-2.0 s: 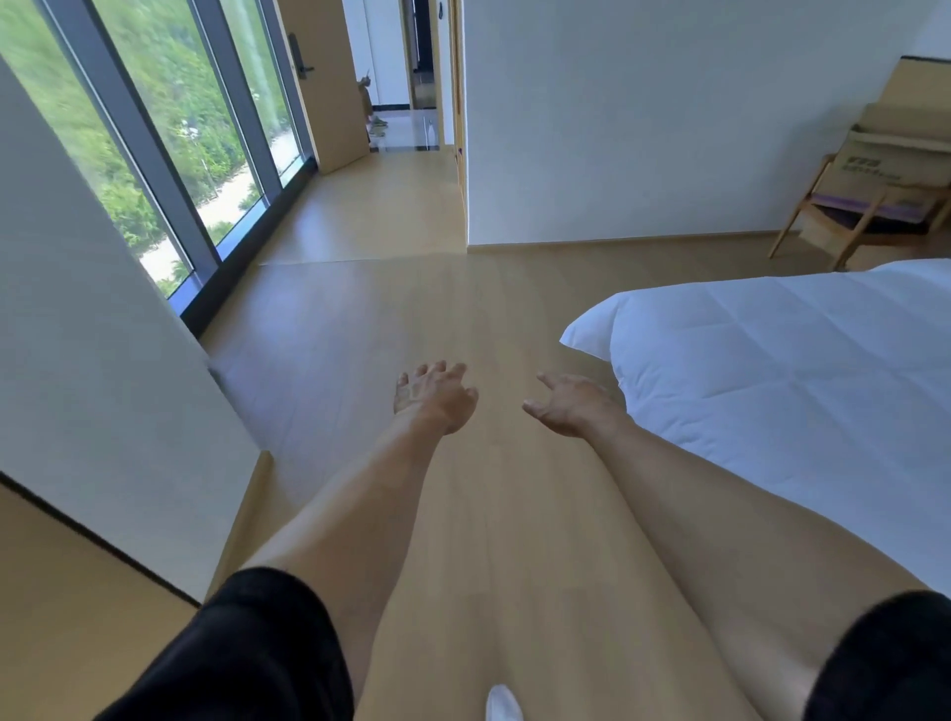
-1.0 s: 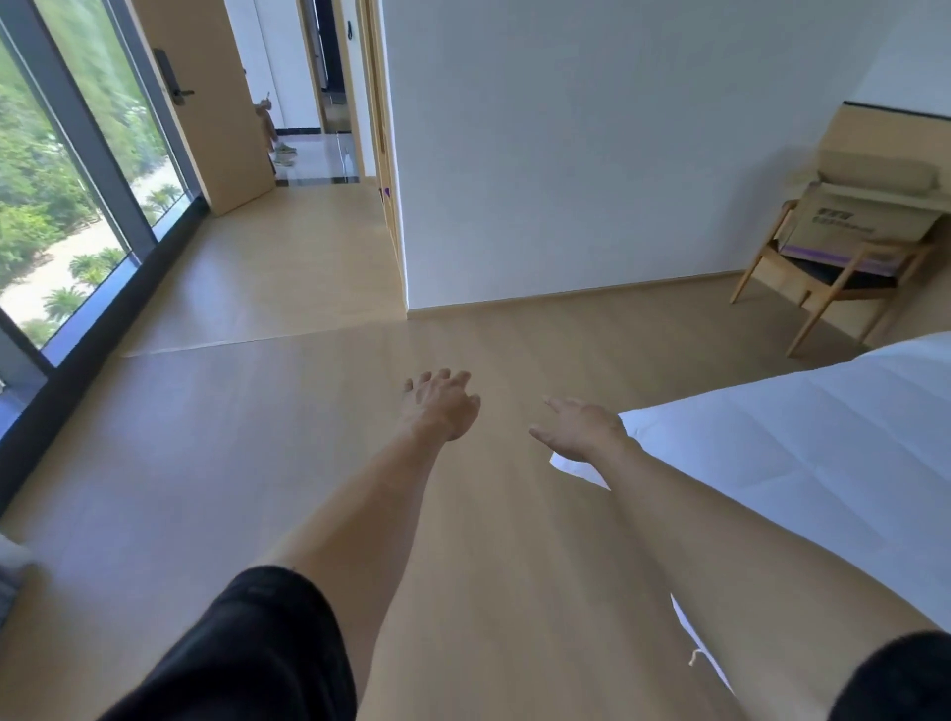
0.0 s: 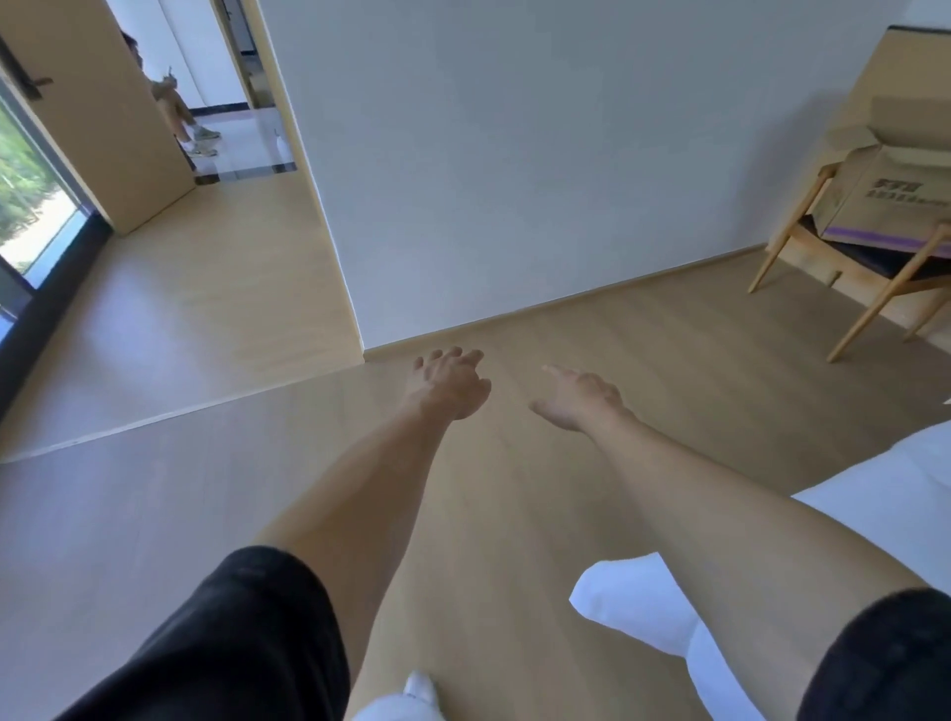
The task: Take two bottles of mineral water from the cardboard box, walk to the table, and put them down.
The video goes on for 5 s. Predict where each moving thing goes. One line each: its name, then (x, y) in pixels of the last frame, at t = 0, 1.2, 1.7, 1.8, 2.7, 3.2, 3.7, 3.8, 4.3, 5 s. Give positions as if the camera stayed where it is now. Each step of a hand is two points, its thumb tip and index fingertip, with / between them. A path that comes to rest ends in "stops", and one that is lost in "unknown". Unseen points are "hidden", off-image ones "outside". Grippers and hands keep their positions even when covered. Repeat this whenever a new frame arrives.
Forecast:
left hand: (484, 376)/(476, 352) (656, 210)/(659, 205) (747, 179)/(747, 179) (765, 177)/(764, 178) (881, 143)/(881, 146) outside outside outside outside (926, 156)/(911, 156)
right hand: (531, 400)/(546, 371) (679, 235)/(703, 230) (767, 208)/(791, 204) (783, 206)/(807, 202) (909, 165)/(937, 163) outside outside outside outside (939, 186)/(931, 185)

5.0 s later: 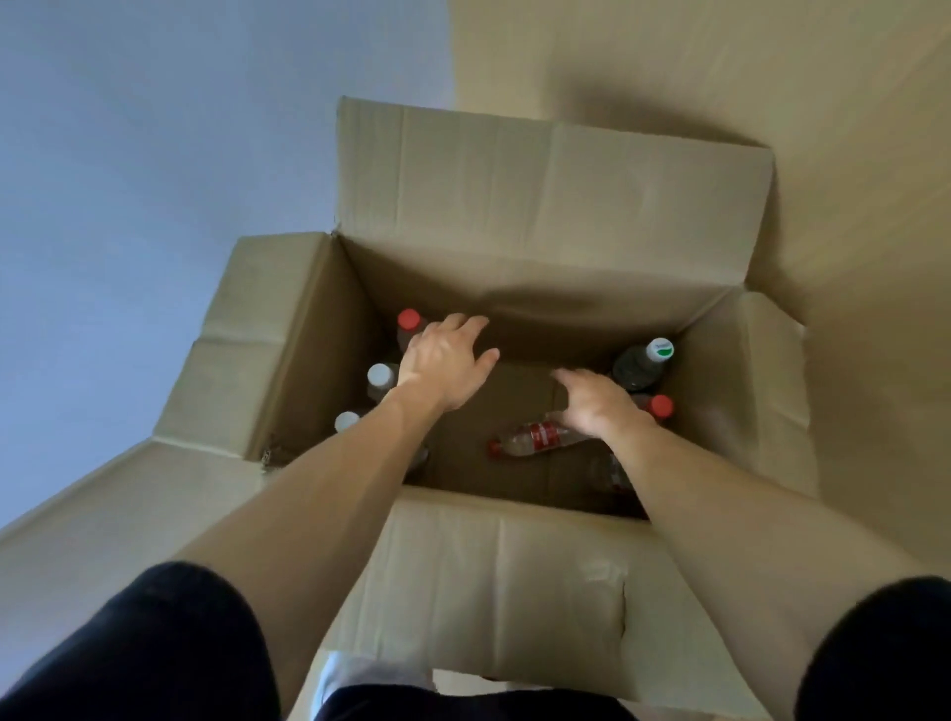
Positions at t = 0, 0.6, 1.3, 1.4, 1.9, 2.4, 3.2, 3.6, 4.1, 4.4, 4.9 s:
small red-capped water bottle: (541, 439) (532, 437) (540, 411) (549, 413) (567, 395) (589, 382) (614, 381) (620, 376) (611, 350) (595, 335) (579, 328)
tall red-capped Nongfu Spring water bottle: (410, 333) (410, 333) (410, 333) (410, 333) (431, 352) (467, 369) (517, 390) (518, 393) (502, 343) (483, 284) (481, 285)
left hand: (494, 347)/(481, 316) (485, 360)/(470, 325) (477, 353)/(460, 319) (471, 347)/(454, 315) (421, 341)/(422, 311) (459, 350)/(469, 342) (518, 416)/(522, 367) (524, 407)/(517, 374) (533, 344)/(525, 320) (527, 240)/(500, 225) (490, 282)/(495, 255)
right hand: (544, 414)/(551, 370) (541, 439)/(532, 415) (539, 432)/(540, 400) (542, 428)/(542, 397) (568, 407)/(553, 384) (589, 393)/(574, 372) (612, 393)/(598, 367) (620, 389)/(605, 363) (609, 356)/(592, 334) (588, 342)/(574, 314) (582, 327)/(561, 308)

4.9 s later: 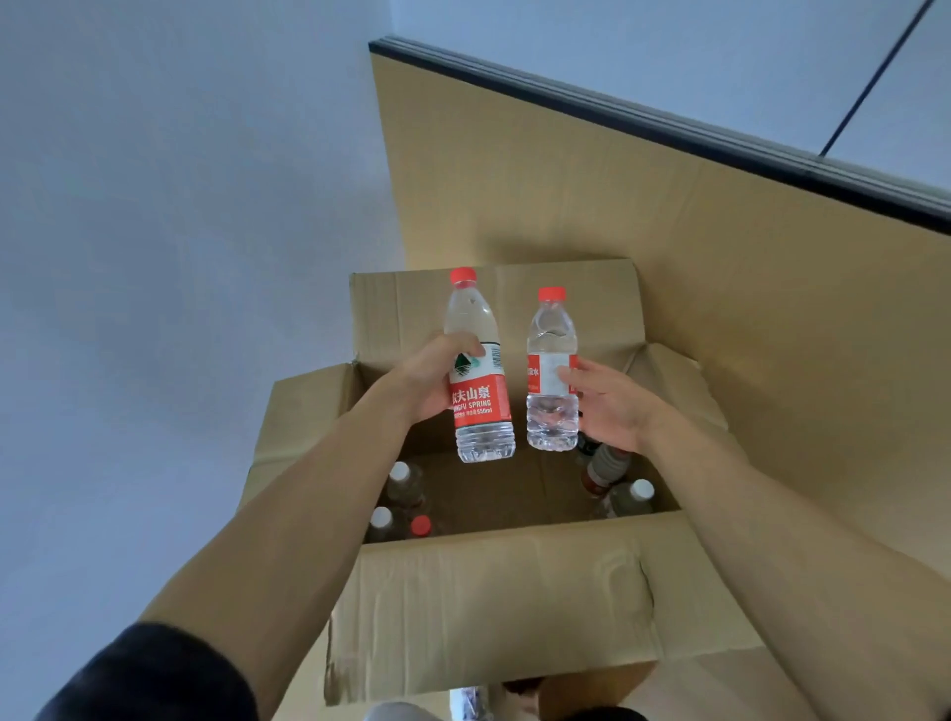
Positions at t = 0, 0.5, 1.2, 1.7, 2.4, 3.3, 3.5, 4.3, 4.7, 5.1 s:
small red-capped water bottle: (551, 372) (573, 375) (505, 460) outside hidden hidden hidden hidden hidden hidden
tall red-capped Nongfu Spring water bottle: (477, 369) (489, 382) (403, 513) outside hidden hidden hidden hidden hidden hidden
left hand: (489, 359)/(483, 347) (509, 353)/(486, 350) (417, 482)/(399, 466) outside unknown
right hand: (552, 374)/(535, 369) (580, 374)/(551, 378) (520, 479)/(462, 458) outside unknown

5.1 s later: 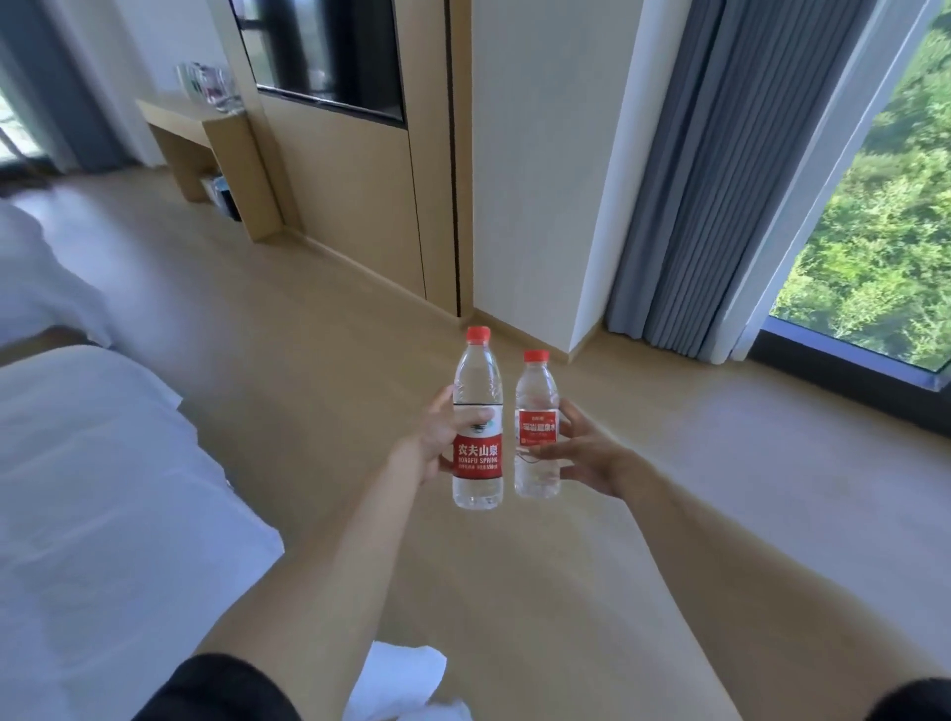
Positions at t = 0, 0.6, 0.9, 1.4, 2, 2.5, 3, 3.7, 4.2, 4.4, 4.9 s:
small red-capped water bottle: (536, 427) (465, 294) (416, 259) (338, 228) (293, 198) (240, 165) (206, 156) (173, 136) (142, 124) (133, 121) (114, 119)
tall red-capped Nongfu Spring water bottle: (477, 422) (432, 292) (387, 261) (310, 229) (268, 199) (216, 166) (182, 154) (154, 137) (125, 127) (116, 124) (97, 121)
left hand: (494, 416)/(480, 393) (442, 280)/(434, 276) (396, 250)/(386, 250) (318, 221)/(305, 220) (275, 190)/(258, 192) (220, 159)/(211, 158) (186, 147)/(176, 148) (156, 126)/(142, 133) (125, 117)/(116, 124) (117, 116)/(110, 121) (99, 113)/(90, 118)
right hand: (527, 461)/(526, 403) (460, 313)/(458, 281) (412, 277)/(407, 252) (343, 240)/(329, 222) (298, 205)/(284, 196) (242, 173)/(233, 163) (207, 162)/(201, 154) (175, 139)/(170, 135) (141, 127)/(138, 123) (132, 124)/(130, 120) (113, 122)/(110, 119)

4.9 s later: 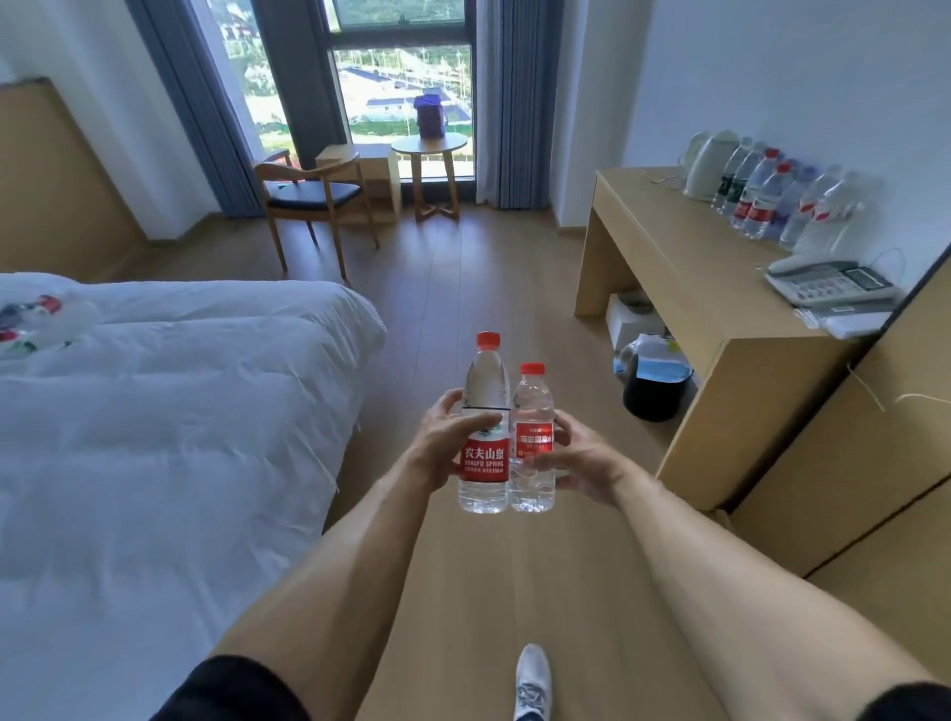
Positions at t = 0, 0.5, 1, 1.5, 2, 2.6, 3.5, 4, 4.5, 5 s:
small red-capped water bottle: (533, 439) (529, 311) (548, 258) (567, 218) (611, 193) (704, 192) (753, 223) stops
tall red-capped Nongfu Spring water bottle: (484, 427) (492, 306) (521, 252) (545, 210) (591, 182) (689, 178) (745, 195) (748, 201) (750, 203) (747, 187)
left hand: (501, 416)/(476, 393) (505, 293)/(481, 288) (530, 241)/(518, 238) (552, 203)/(549, 200) (599, 177)/(597, 172) (694, 176)/(701, 169) (739, 201)/(760, 189) (740, 210)/(760, 194) (743, 209)/(763, 198) (760, 182)/(781, 171)
right hand: (525, 468)/(525, 417) (525, 326)/(520, 301) (540, 270)/(544, 251) (556, 228)/(567, 214) (598, 199)/(609, 191) (687, 197)/(710, 185) (729, 225)/(763, 224) (737, 227)/(767, 217) (731, 231)/(758, 217) (741, 221)/(767, 214)

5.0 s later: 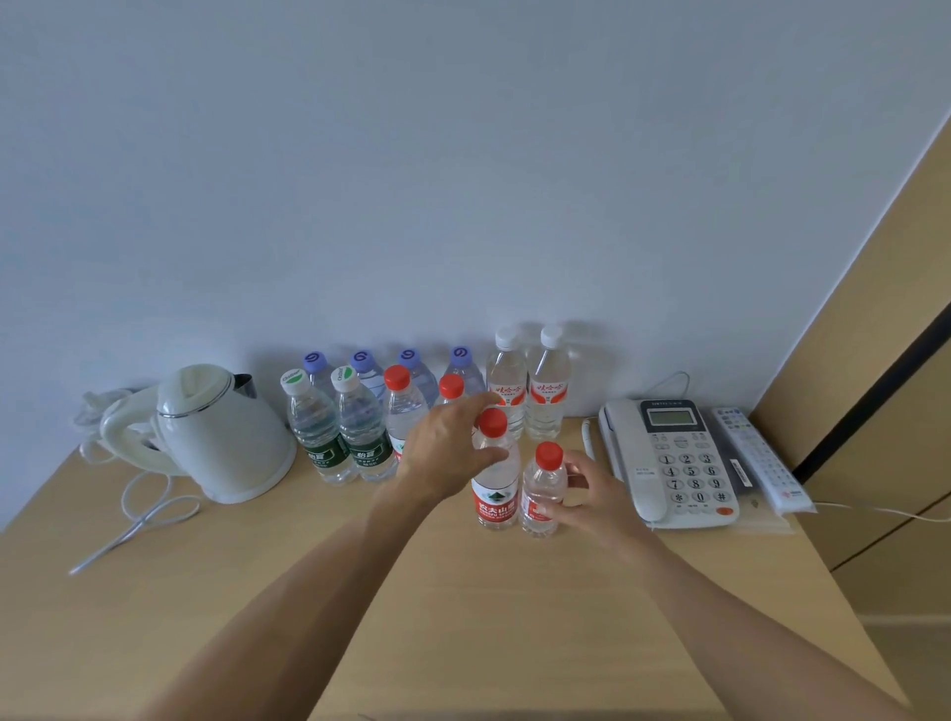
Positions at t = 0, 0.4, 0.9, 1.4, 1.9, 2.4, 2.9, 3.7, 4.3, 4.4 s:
small red-capped water bottle: (542, 492) (540, 492) (543, 492) (546, 483) (541, 441) (541, 425) (544, 428) (552, 432) stops
tall red-capped Nongfu Spring water bottle: (495, 473) (499, 448) (500, 421) (499, 420) (499, 422) (499, 420) (501, 423) stops
left hand: (508, 450)/(498, 404) (505, 415)/(498, 393) (497, 381)/(493, 365) (503, 377)/(493, 365) (504, 382)/(492, 360) (505, 378)/(492, 361) (506, 378)/(494, 365) (512, 382)/(498, 368) (455, 378)/(452, 359) (452, 382)/(446, 369)
right hand: (537, 511)/(547, 465) (535, 498)/(546, 455) (536, 497)/(551, 462) (540, 484)/(554, 454) (538, 441)/(553, 415) (537, 424)/(551, 402) (543, 426)/(554, 407) (553, 431)/(566, 411) stops

